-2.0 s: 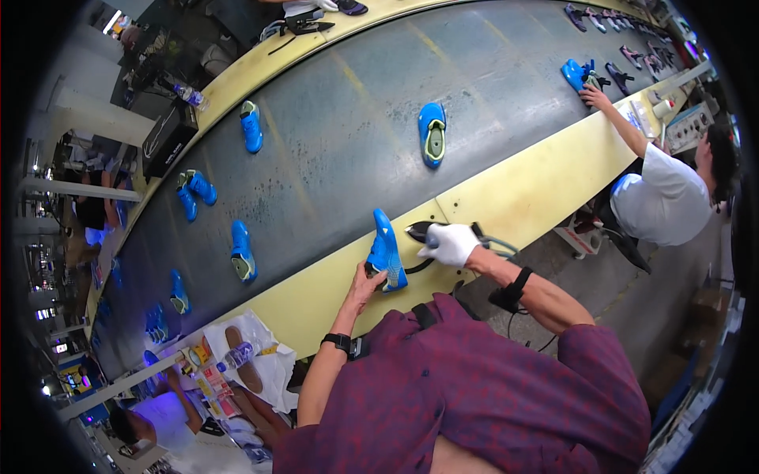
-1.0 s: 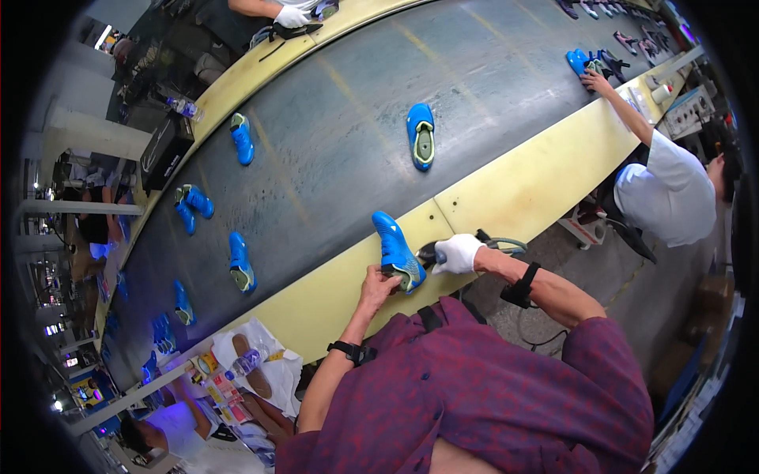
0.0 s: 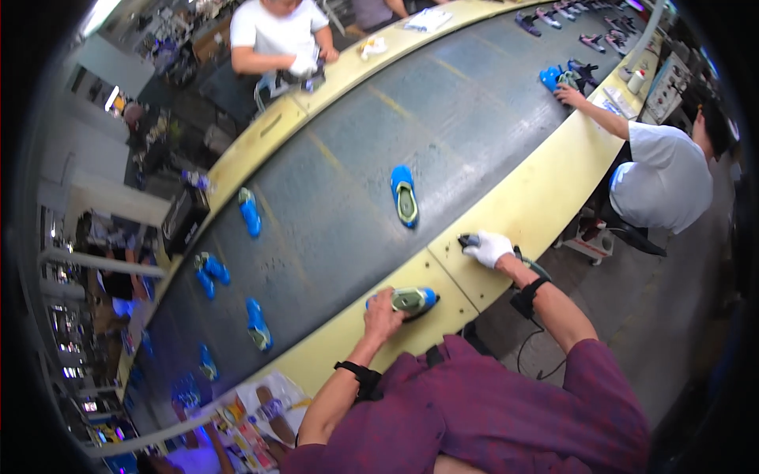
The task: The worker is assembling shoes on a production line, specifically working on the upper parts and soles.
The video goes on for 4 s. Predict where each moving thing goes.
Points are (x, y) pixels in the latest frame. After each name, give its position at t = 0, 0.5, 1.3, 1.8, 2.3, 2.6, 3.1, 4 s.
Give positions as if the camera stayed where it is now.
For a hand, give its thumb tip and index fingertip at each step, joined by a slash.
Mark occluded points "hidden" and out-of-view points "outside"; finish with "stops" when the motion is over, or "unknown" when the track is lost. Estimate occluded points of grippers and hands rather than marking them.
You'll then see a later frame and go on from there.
blue shoe with green lining: (406, 302) (385, 304) (353, 311) (347, 294) (325, 252) (330, 260) stops
small black handheld iron: (483, 246) (402, 296) (454, 259) (480, 240) (486, 237) (485, 236) (486, 234) (495, 230)
left hand: (406, 314)/(393, 289) (396, 315)/(374, 301) (369, 318)/(366, 296) (374, 304)/(346, 301) (352, 270)/(331, 267) (393, 323)/(369, 307) (407, 328)/(374, 308) (414, 324)/(381, 303)
right hand: (466, 251)/(479, 242) (403, 310)/(416, 294) (444, 271)/(456, 259) (469, 234)/(480, 231) (474, 233)/(485, 229) (472, 232)/(483, 227) (472, 229)/(484, 222) (478, 224)/(490, 220)

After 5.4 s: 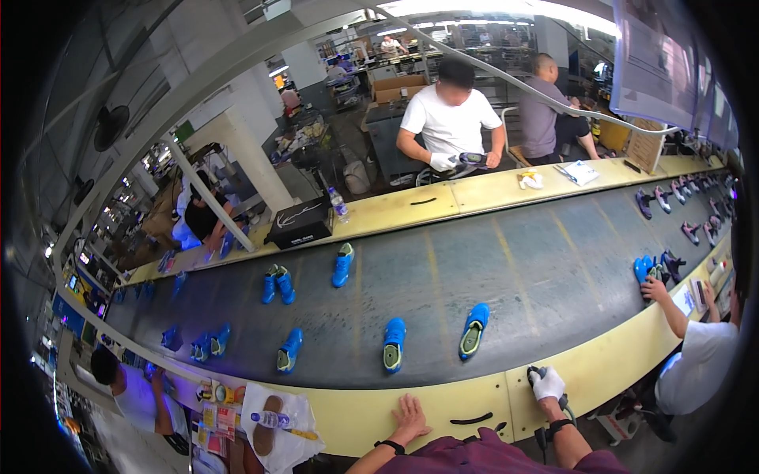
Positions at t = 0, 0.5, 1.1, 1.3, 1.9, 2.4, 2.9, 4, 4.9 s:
blue shoe with green lining: (473, 331) (473, 331) (473, 331) (473, 331) (468, 326) (465, 397) stops
left hand: (431, 429)/(415, 398) (432, 430)/(416, 399) (443, 404)/(427, 384) (463, 370)/(448, 355) (472, 352)/(455, 340) (441, 416)/(445, 393) (452, 405)/(452, 399) (463, 424)/(461, 415) (462, 418)/(459, 399)
right hand: (533, 374)/(544, 374) (534, 374)/(545, 375) (538, 372)/(548, 373) (537, 375)/(547, 376) (540, 376)/(549, 377) (519, 375)/(523, 371) (471, 410)/(467, 401) (471, 404)/(465, 396) (467, 413)/(469, 404)

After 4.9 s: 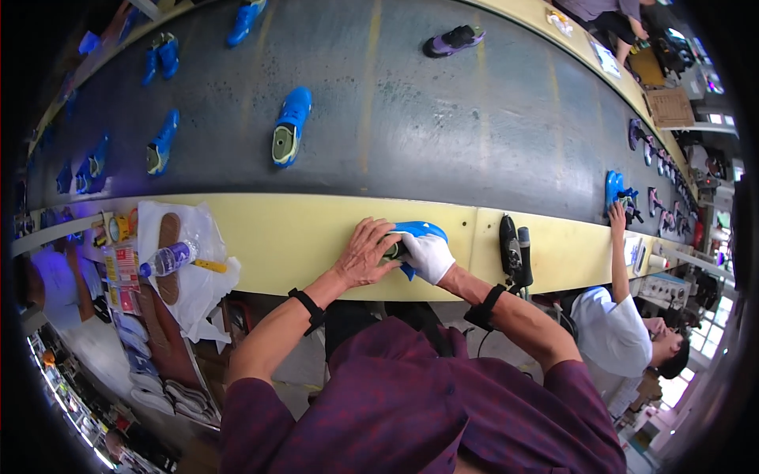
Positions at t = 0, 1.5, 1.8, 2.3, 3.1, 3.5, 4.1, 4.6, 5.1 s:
blue shoe with green lining: (406, 242) (393, 247) (400, 246) (401, 242) (396, 225) (393, 234) (394, 239) (400, 235) (415, 244)
small black handheld iron: (514, 249) (514, 249) (514, 249) (514, 249) (497, 238) (412, 259) (419, 255) (436, 274) (503, 253)
left hand: (397, 262)/(399, 236) (381, 264)/(381, 240) (381, 258)/(376, 233) (388, 255)/(382, 219) (381, 250)/(366, 225) (368, 253)/(359, 227) (369, 259)/(368, 231) (382, 249)/(376, 240) (413, 259)/(385, 234)
right hand: (403, 253)/(408, 242) (384, 238)/(381, 232) (376, 230)/(370, 216) (400, 214)/(403, 211) (475, 236)/(482, 231) (393, 266)/(408, 253) (399, 269)/(413, 254) (417, 284)/(432, 272) (489, 239)/(501, 240)

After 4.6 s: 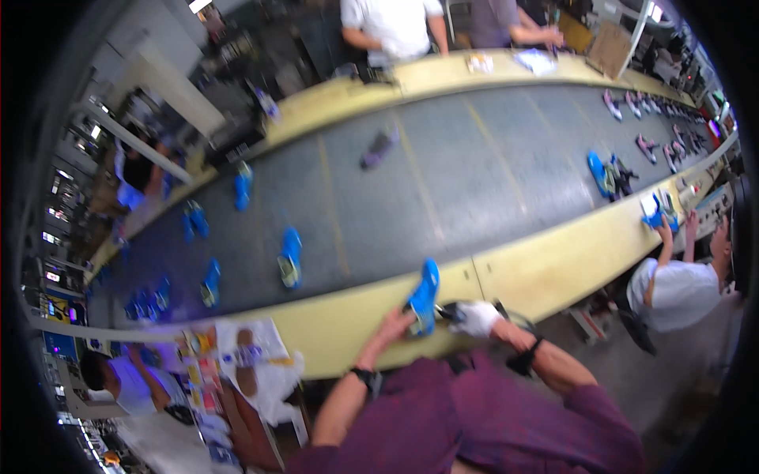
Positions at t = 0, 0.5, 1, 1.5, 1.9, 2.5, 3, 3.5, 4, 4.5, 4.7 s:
blue shoe with green lining: (423, 297) (440, 304) (440, 305) (429, 327) (411, 306) (392, 309) (395, 305) (403, 300) (354, 299) (367, 278) (362, 236)
small black handheld iron: (460, 314) (512, 273) (511, 271) (512, 276) (495, 275) (435, 295) (434, 302) (433, 303) (509, 265) (523, 265) (525, 267)
left hand: (418, 316)/(414, 313) (444, 313)/(418, 305) (431, 317)/(450, 300) (440, 328)/(429, 307) (418, 318)/(403, 294) (414, 317)/(395, 294) (418, 317)/(401, 294) (423, 316)/(405, 293) (392, 320)/(386, 294) (385, 293)/(361, 286) (375, 250)/(357, 244)
right hand: (451, 329)/(463, 316) (499, 271)/(513, 266) (499, 265)/(512, 261) (500, 267)/(512, 267) (484, 280)/(495, 271) (434, 313)/(448, 300) (430, 324)/(446, 307) (431, 326)/(446, 309) (498, 270)/(509, 262) (515, 253)/(524, 255) (518, 257)/(527, 256)

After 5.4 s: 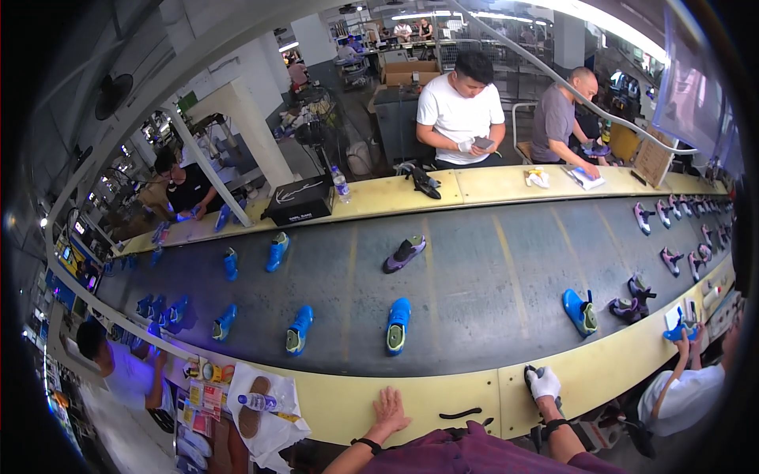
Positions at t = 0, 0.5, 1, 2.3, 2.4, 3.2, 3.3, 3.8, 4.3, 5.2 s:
blue shoe with green lining: (579, 312) (579, 312) (579, 312) (579, 312) (579, 312) (579, 312) (579, 312) (552, 308) (488, 341) (430, 406)
right hand: (530, 373)/(539, 374) (531, 371)/(541, 371) (531, 372)/(540, 372) (526, 370)/(534, 372) (525, 369)/(534, 371) (542, 349)/(548, 349) (553, 335)/(562, 335) (537, 331)/(554, 326) (476, 358)/(480, 358) (442, 411)/(435, 401)

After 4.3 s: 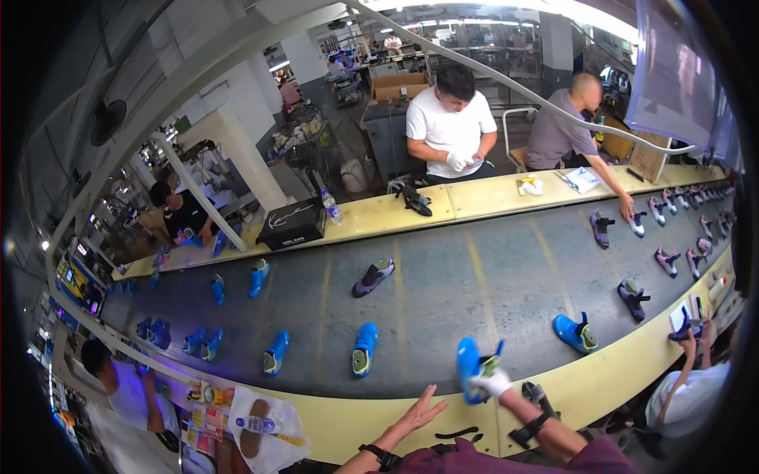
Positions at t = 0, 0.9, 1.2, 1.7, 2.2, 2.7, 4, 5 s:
blue shoe with green lining: (473, 370) (413, 436) (405, 415) (401, 404) (399, 403) (387, 417) (348, 404) (391, 400)
left hand: (447, 404)/(432, 386) (417, 431)/(422, 422) (417, 425)/(422, 418) (417, 422)/(418, 419) (417, 412)/(418, 413) (417, 449)/(415, 438) (411, 438)/(406, 422) (413, 439)/(412, 423)
right hand: (471, 380)/(476, 378) (440, 433)/(432, 423) (438, 425)/(433, 416) (439, 430)/(432, 420) (436, 426)/(422, 418) (439, 425)/(426, 420) (415, 435)/(413, 425) (425, 428)/(425, 425)

